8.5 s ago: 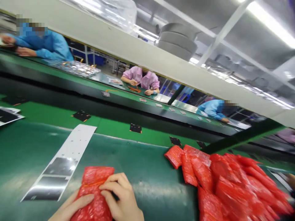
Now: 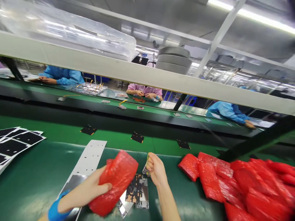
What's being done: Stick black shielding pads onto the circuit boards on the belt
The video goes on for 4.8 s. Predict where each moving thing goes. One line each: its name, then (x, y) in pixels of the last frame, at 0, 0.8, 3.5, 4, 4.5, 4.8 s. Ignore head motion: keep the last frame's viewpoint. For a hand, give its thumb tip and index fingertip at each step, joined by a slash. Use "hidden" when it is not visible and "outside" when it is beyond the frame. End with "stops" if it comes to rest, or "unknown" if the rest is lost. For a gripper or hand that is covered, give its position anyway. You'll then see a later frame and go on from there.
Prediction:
red bubble-wrap bag: (114, 182) (121, 186) hidden hidden hidden hidden
black circuit board: hidden hidden (97, 187) (103, 176) (105, 163) (108, 162)
black circuit board: hidden hidden (117, 163) (119, 164) (124, 167) (125, 168)
left hand: (115, 186)/(118, 178) (118, 186)/(121, 148) unknown
right hand: (149, 152)/(147, 158) (128, 183)/(124, 186) (100, 191)/(94, 187) (119, 165)/(115, 161) (128, 166)/(125, 162) (128, 171)/(128, 163)

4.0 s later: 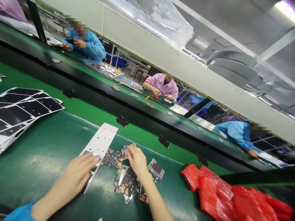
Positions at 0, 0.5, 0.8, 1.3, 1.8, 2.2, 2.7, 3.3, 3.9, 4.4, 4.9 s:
black circuit board: (111, 158) (113, 147) (116, 146) (118, 146) stops
black circuit board: (128, 152) (131, 156) (132, 157) (135, 155) (135, 153) stops
black circuit board: (156, 169) (156, 169) (156, 169) (156, 169) (156, 169) (154, 164) (152, 160) stops
black circuit board: (129, 182) (129, 182) (129, 182) (129, 182) (129, 182) (129, 182) (134, 183) (125, 203) (118, 155) (115, 158) (116, 158)
black circuit board: (145, 192) (145, 192) (145, 192) (145, 192) (145, 192) (145, 192) (145, 192) (150, 204) (162, 175) (133, 190) (146, 207)
left hand: (94, 171)/(106, 165) (104, 159)/(114, 154) (110, 158)/(118, 154) (117, 164)/(123, 161) (124, 162)/(126, 152) (132, 165)/(136, 156) (135, 192)/(142, 172) (118, 211)/(131, 193) (115, 159)/(115, 154) (118, 164)/(119, 163) (127, 168)/(119, 167)
right hand: (127, 153)/(124, 148) (134, 156)/(132, 151) (134, 160)/(135, 154) (142, 148)/(133, 153) (135, 160)/(128, 154) (153, 170)/(151, 162) (156, 155)/(150, 150) (144, 212)/(149, 186) (165, 166)/(160, 163) (126, 184)/(121, 187) (140, 191)/(134, 196)

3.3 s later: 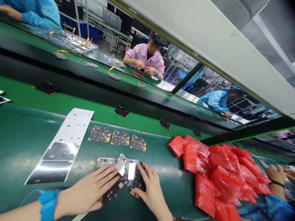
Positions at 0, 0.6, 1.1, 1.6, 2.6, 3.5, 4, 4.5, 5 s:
black circuit board: (113, 187) (95, 146) (95, 149) (95, 150) (90, 153) stops
black circuit board: (139, 180) (147, 154) (119, 174) (134, 185) (114, 156) stops
black circuit board: (132, 171) (132, 171) (132, 171) (132, 171) (133, 184) (138, 181) (135, 159) (138, 160) (138, 160)
black circuit board: (105, 165) (105, 165) (105, 165) (105, 165) (107, 190) (85, 179) (81, 188) (77, 198) (87, 186)
black circuit board: (121, 166) (121, 166) (121, 166) (121, 166) (121, 166) (121, 166) (121, 166) (128, 184) (120, 192)
left hand: (105, 196)/(118, 176) (89, 152)/(92, 145) (100, 154)/(101, 152) (111, 155)/(102, 157) (111, 211)/(115, 184) (82, 168)/(86, 165) unknown
right hand: (135, 187)/(137, 166) (149, 145)/(145, 144) (112, 171)/(106, 175) (126, 173)/(120, 179) (135, 191)/(137, 172) (143, 194)/(137, 183) (134, 168)/(129, 158) (130, 187)/(125, 183) (121, 204)/(116, 190)

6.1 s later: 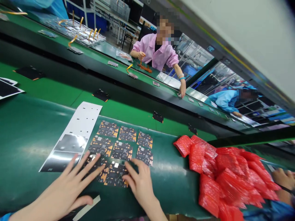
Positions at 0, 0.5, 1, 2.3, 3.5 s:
white backing strip with black pads: (73, 138) (73, 138) (71, 142) (69, 203) (84, 173)
black circuit board: (145, 140) (143, 138) (141, 139) (143, 146) (143, 146)
black circuit board: (145, 156) (139, 153) (139, 155) hidden hidden
black shielding pad: (71, 143) (71, 143) hidden (95, 165) hidden
left hand: (97, 199)/(105, 165) (120, 158)/(126, 141) (73, 148)/(82, 123) (86, 160)/(87, 170) (89, 138)/(94, 139)
right hand: (126, 173)/(127, 161) (142, 148)/(141, 140) (144, 147)/(143, 140) (104, 158)/(103, 160) unknown

